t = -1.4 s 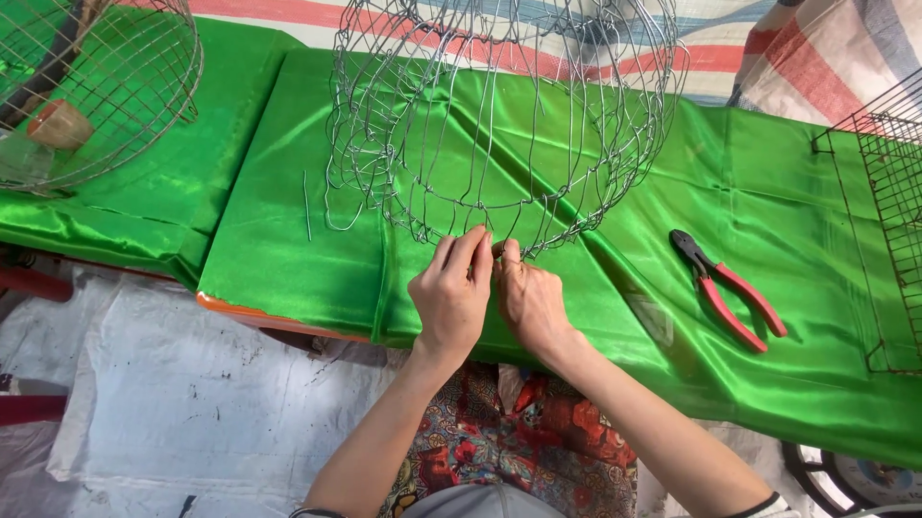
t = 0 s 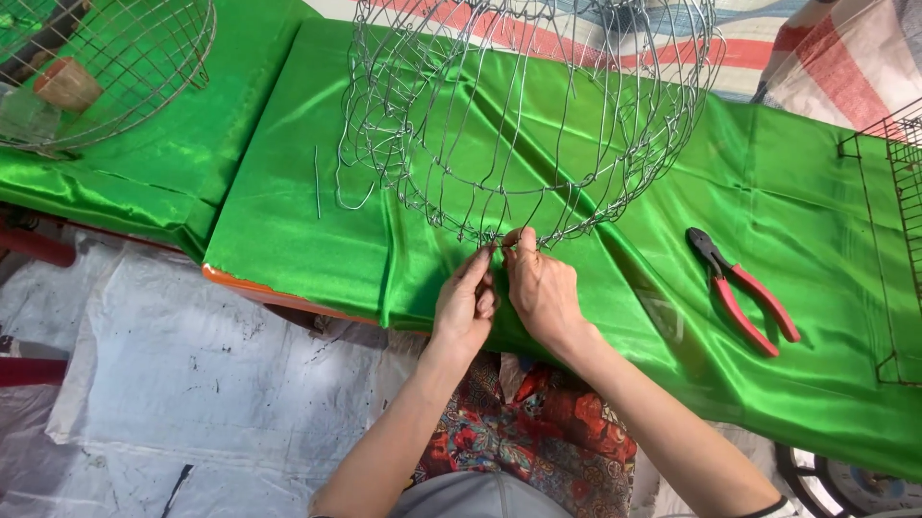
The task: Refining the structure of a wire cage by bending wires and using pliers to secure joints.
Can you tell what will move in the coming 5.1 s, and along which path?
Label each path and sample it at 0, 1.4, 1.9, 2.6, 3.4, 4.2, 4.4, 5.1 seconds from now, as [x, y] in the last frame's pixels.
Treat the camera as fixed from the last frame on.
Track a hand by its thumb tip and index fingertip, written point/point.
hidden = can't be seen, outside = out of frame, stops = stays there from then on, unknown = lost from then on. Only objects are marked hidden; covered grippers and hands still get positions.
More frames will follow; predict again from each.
round silver wire cage frame: [533, 95] [531, 86] [532, 86] [533, 82] [526, 72] [532, 79] [532, 86] [532, 78]
left hand: [485, 253]/[487, 259] [497, 251]/[494, 246] [497, 250]/[495, 246] [496, 249]/[494, 247] [494, 252]/[497, 251] [494, 251]/[497, 248] stops
right hand: [511, 256]/[512, 246] [515, 266]/[518, 241] [515, 263]/[525, 252] [518, 259]/[524, 249] [515, 193]/[511, 188] [538, 193]/[526, 186] [568, 219]/[542, 206] [517, 250]/[543, 220]

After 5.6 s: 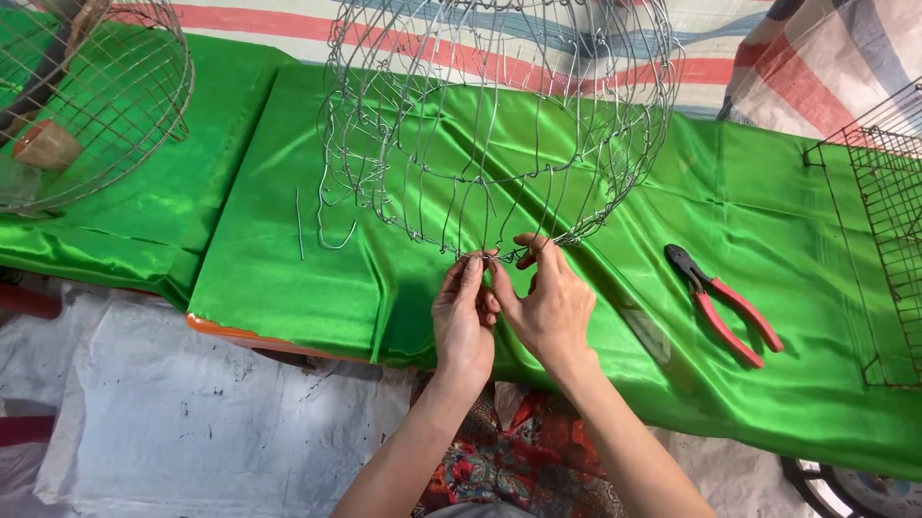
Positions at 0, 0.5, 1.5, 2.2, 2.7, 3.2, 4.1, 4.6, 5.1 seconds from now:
round silver wire cage frame: [498, 104] [499, 104] [495, 103] [499, 101] [498, 97] [496, 89] [501, 85] [501, 84] [507, 90]
red-handled pliers: [715, 298] [715, 298] [713, 305] [685, 309] [560, 307] [536, 303] [530, 289] stops
left hand: [478, 262]/[481, 261] [477, 261]/[479, 261] [462, 263]/[466, 259] [467, 254]/[472, 251] [466, 244]/[469, 246] [469, 240]/[477, 244] [478, 235]/[481, 239] [476, 234]/[479, 238] [474, 243]/[478, 245]
right hand: [494, 267]/[520, 241] [504, 267]/[519, 244] [703, 312]/[729, 300] [675, 335]/[663, 325] [551, 319]/[555, 285] [523, 320]/[543, 268] [507, 304]/[525, 253] [520, 298]/[533, 248] [524, 294]/[533, 255]

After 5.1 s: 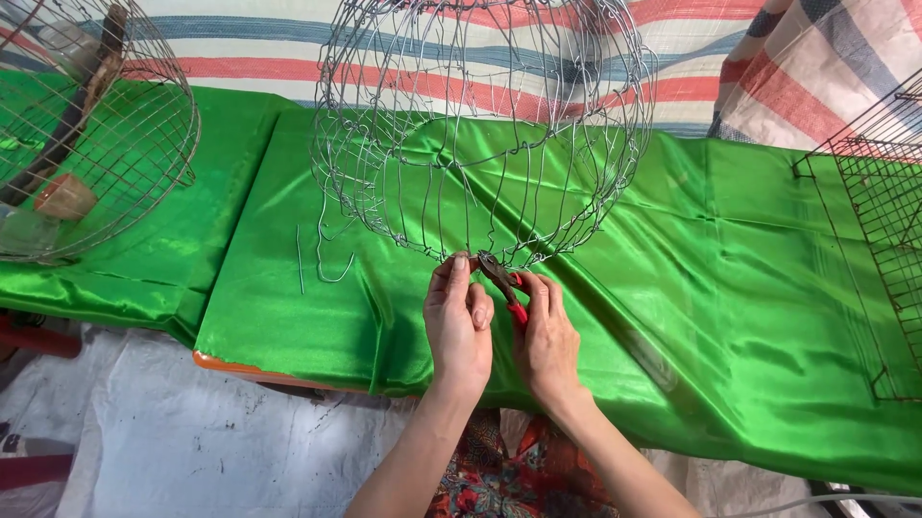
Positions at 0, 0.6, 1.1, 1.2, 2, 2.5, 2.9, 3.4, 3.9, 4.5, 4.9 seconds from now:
round silver wire cage frame: [484, 118] [485, 119] [476, 127] [475, 123] [452, 114] [454, 113] [456, 114] [462, 114] stops
red-handled pliers: [519, 299] [519, 301] [564, 317] [576, 293] [558, 224] [549, 225] [548, 219] [550, 219] [539, 225] [555, 228] [564, 231]
left hand: [462, 262]/[466, 263] [464, 261]/[467, 265] [465, 268]/[470, 267] [469, 267]/[476, 264] [484, 251]/[492, 255] [486, 250]/[494, 255] [484, 250]/[488, 256] [488, 248]/[493, 247] [502, 241]/[502, 238] stops
right hand: [515, 309]/[521, 271] [520, 317]/[520, 276] [577, 332]/[574, 283] [590, 308]/[583, 256] [554, 230]/[541, 179] [542, 224]/[542, 187] [543, 220]/[537, 180] [545, 215]/[533, 175] [520, 217]/[519, 174] [530, 228]/[539, 193] [636, 245]/[584, 207]

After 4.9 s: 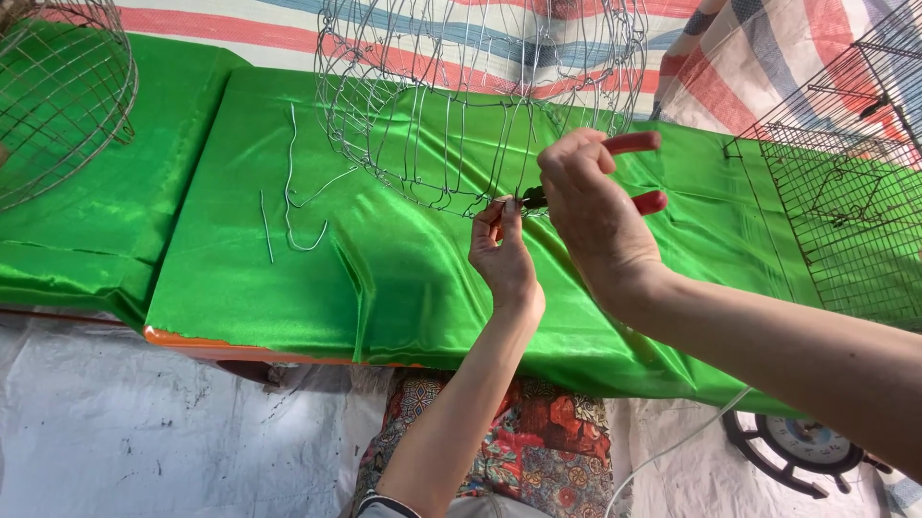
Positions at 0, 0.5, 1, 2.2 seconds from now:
right hand: [658, 194]/[606, 162] [631, 179]/[585, 130] [605, 175]/[583, 137] [630, 190]/[590, 139]

